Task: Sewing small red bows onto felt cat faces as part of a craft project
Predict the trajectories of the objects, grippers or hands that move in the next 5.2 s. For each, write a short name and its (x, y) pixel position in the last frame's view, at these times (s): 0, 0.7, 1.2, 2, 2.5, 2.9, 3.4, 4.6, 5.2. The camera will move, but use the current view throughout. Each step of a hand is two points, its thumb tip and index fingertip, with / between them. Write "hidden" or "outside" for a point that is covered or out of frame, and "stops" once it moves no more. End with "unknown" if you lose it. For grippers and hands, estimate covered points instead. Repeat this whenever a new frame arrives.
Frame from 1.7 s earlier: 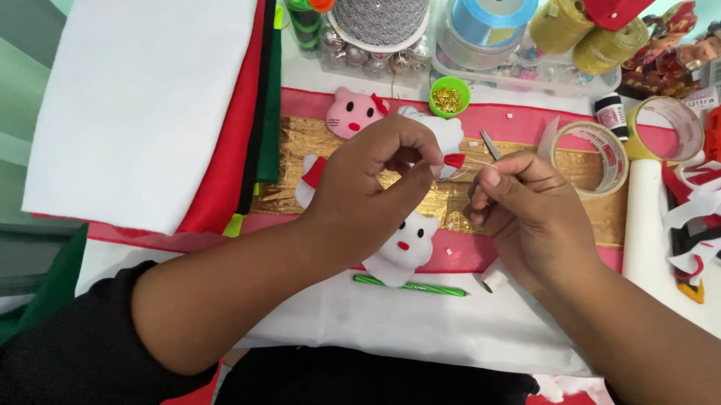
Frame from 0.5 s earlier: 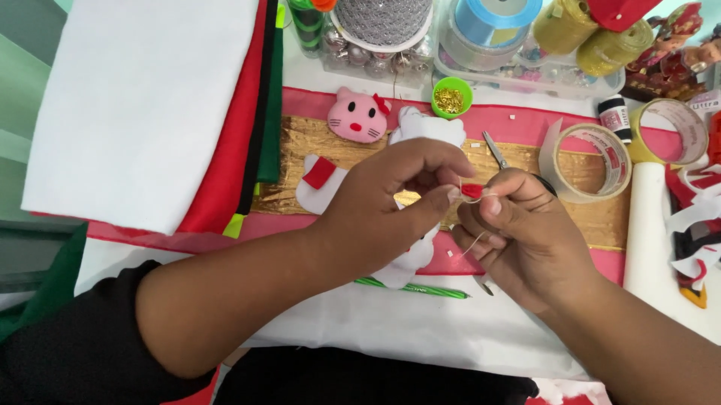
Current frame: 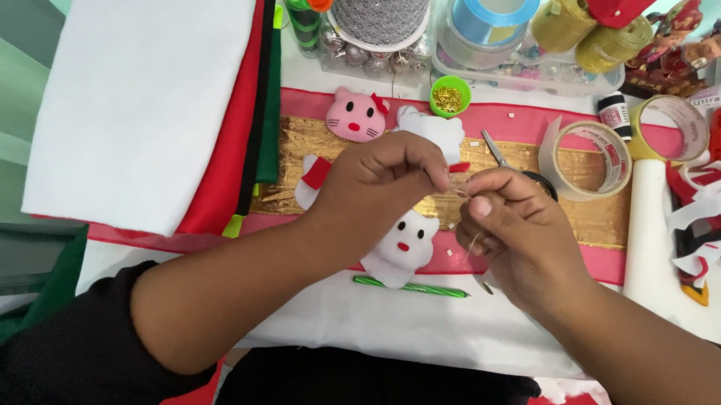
small red felt bow: (455, 169) (445, 159) (466, 213) (483, 265) (481, 275) (480, 278) (468, 261) hidden (466, 188)
needle with white thread: (462, 190) (475, 170) (488, 187) (495, 203) (497, 232) (495, 238) (481, 241) (477, 232) (453, 179)
left hand: (438, 177)/(442, 185) (430, 163)/(424, 166) (448, 212)/(445, 217) (466, 255)/(460, 284) (469, 268)/(456, 290) (461, 267)/(456, 295) (452, 251)/(448, 278) (440, 236)/(443, 259) (440, 178)/(447, 174)
right hand: (476, 202)/(469, 194) (508, 158)/(509, 166) (520, 152)/(523, 160) (513, 160)/(515, 174) (510, 171)/(519, 187) (508, 185)/(514, 198) (520, 222)/(528, 247) (473, 242)/(465, 236) (474, 198)/(477, 204)

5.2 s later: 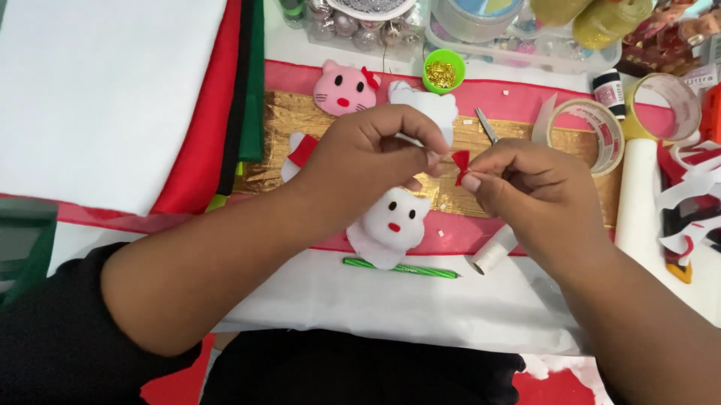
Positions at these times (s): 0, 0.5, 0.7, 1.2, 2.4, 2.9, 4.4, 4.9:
small red felt bow: (461, 166) (456, 156) (452, 157) (449, 166) (451, 167) (450, 166) (452, 173) (447, 175)
needle with white thread: (447, 158) (454, 160) (457, 161) (463, 164) hidden hidden hidden hidden
left hand: (434, 156)/(442, 152) (453, 169)/(447, 180) (443, 167)/(433, 183) (427, 173)/(423, 186) (435, 177)/(433, 198) (429, 176)/(429, 195) (440, 164)/(392, 191) (428, 175)/(431, 185)
right hand: (468, 178)/(471, 184) (461, 172)/(462, 178) (461, 173)/(450, 173) (468, 172)/(474, 164) (461, 170)/(460, 178) (453, 181)/(445, 167) (458, 182)/(455, 181) (457, 183)/(449, 177)

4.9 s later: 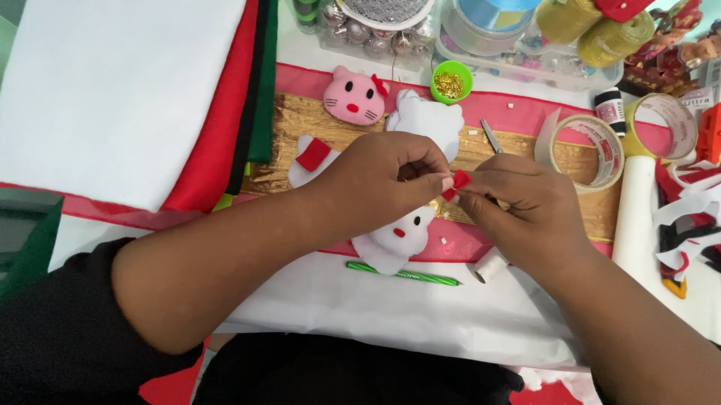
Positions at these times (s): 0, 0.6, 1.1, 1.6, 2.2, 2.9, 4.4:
left hand: (438, 184)/(441, 193) (453, 201)/(462, 180) (451, 195)/(449, 185) (456, 199)/(470, 168) (444, 196)/(459, 187) (442, 187)/(459, 183) (433, 193)/(437, 172)
right hand: (464, 192)/(457, 186) (459, 195)/(454, 199) (451, 198)/(451, 202) (461, 194)/(457, 198) (463, 194)/(453, 186) (464, 187)/(454, 184) (467, 191)/(449, 183)

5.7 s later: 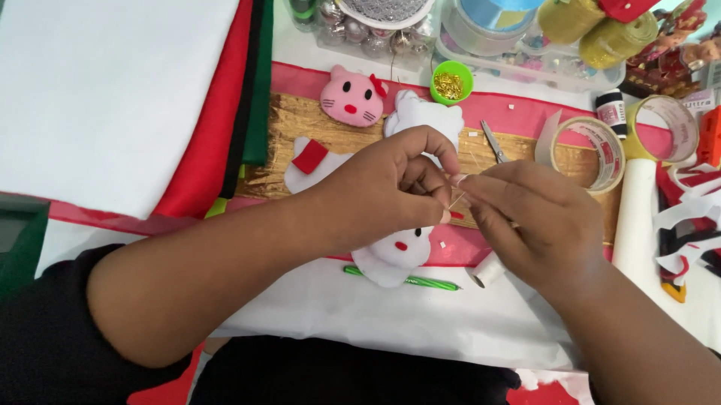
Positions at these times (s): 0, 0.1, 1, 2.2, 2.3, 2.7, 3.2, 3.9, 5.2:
small red felt bow: (455, 215) (456, 213) (461, 230) (472, 235) (474, 237) (464, 192) (454, 169) (443, 181) (441, 153)
needle with white thread: (456, 199) (459, 200) (470, 207) (473, 213) (474, 214) (458, 197) (470, 174) (461, 183) (467, 154)
left hand: (443, 214)/(453, 181) (438, 214)/(458, 180) (444, 229)/(453, 234) (449, 237)/(458, 238) (445, 238)/(458, 239) (440, 190)/(455, 190) (430, 163)/(424, 169) (420, 168)/(428, 175) (413, 121)/(419, 115)
right hand: (475, 194)/(464, 183) (475, 193)/(471, 182) (493, 193)/(487, 163) (487, 227)/(483, 213) (486, 225)/(482, 211) (479, 203)/(474, 207) (498, 184)/(497, 196) (493, 196)/(483, 210) (490, 161)/(484, 174)

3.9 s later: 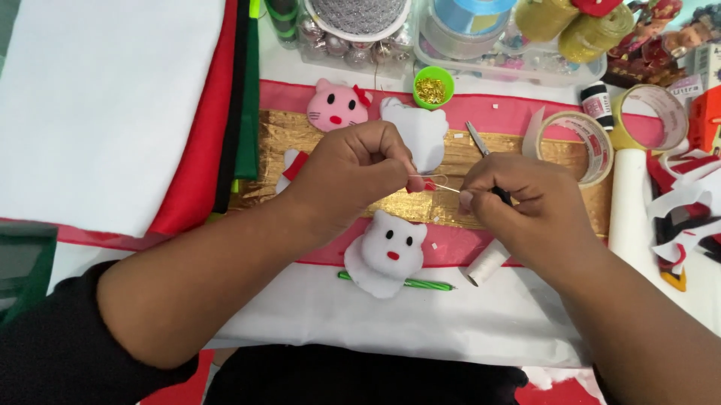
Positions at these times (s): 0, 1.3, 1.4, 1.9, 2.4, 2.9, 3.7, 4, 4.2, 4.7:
small red felt bow: (426, 185) (423, 157) (425, 164) (428, 231) (429, 223) (425, 222) hidden hidden hidden (414, 186)
needle with white thread: (443, 186) (447, 157) (452, 160) (449, 212) (448, 205) (449, 201) (439, 183) (432, 187) (426, 177) (428, 165)
left hand: (401, 174)/(408, 180) (392, 129)/(396, 123) (402, 140)/(406, 135) (428, 211)/(453, 173) (422, 204)/(456, 172) (429, 207)/(454, 166) (420, 180)/(427, 162) (410, 180)/(418, 164) (411, 177)/(417, 165) (419, 168)/(410, 156)
right hand: (477, 196)/(468, 210) (472, 162)/(467, 175) (477, 160)/(472, 170) (470, 197)/(471, 194) (467, 189)/(475, 190) (463, 190)/(469, 191) (460, 189)/(452, 193) (455, 203)/(445, 201) (442, 221)/(433, 209) (392, 254)/(396, 247)

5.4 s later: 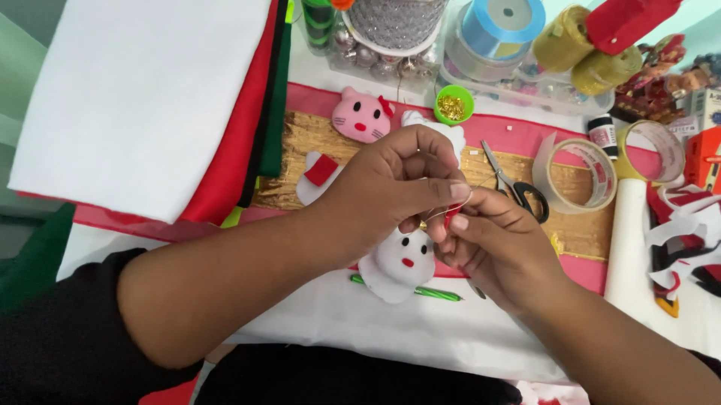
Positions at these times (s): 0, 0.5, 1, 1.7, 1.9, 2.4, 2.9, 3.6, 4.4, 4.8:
small red felt bow: (452, 215) (453, 230) (459, 225) (451, 217) (453, 211) (460, 211) (457, 211) (453, 211) hidden hidden
needle with white thread: (460, 202) (479, 184) (479, 182) (461, 181) (465, 202) (471, 201) (467, 201) (461, 200) (470, 208) hidden
left hand: (465, 188)/(448, 171) (472, 201)/(447, 186) (470, 197)/(449, 189) (453, 190)/(448, 190) (457, 194)/(455, 200) (456, 202)/(459, 211) (448, 206)/(466, 211) (444, 199)/(454, 202) (453, 204)/(463, 211) (450, 207)/(467, 214)
right hand: (454, 222)/(440, 209) (452, 227)/(448, 226) (448, 227)/(445, 233) (469, 230)/(445, 202) (448, 226)/(446, 213) (450, 219)/(453, 217) (454, 216)/(455, 217) (449, 226)/(444, 208) (452, 215)/(446, 224) (460, 222)/(451, 238)

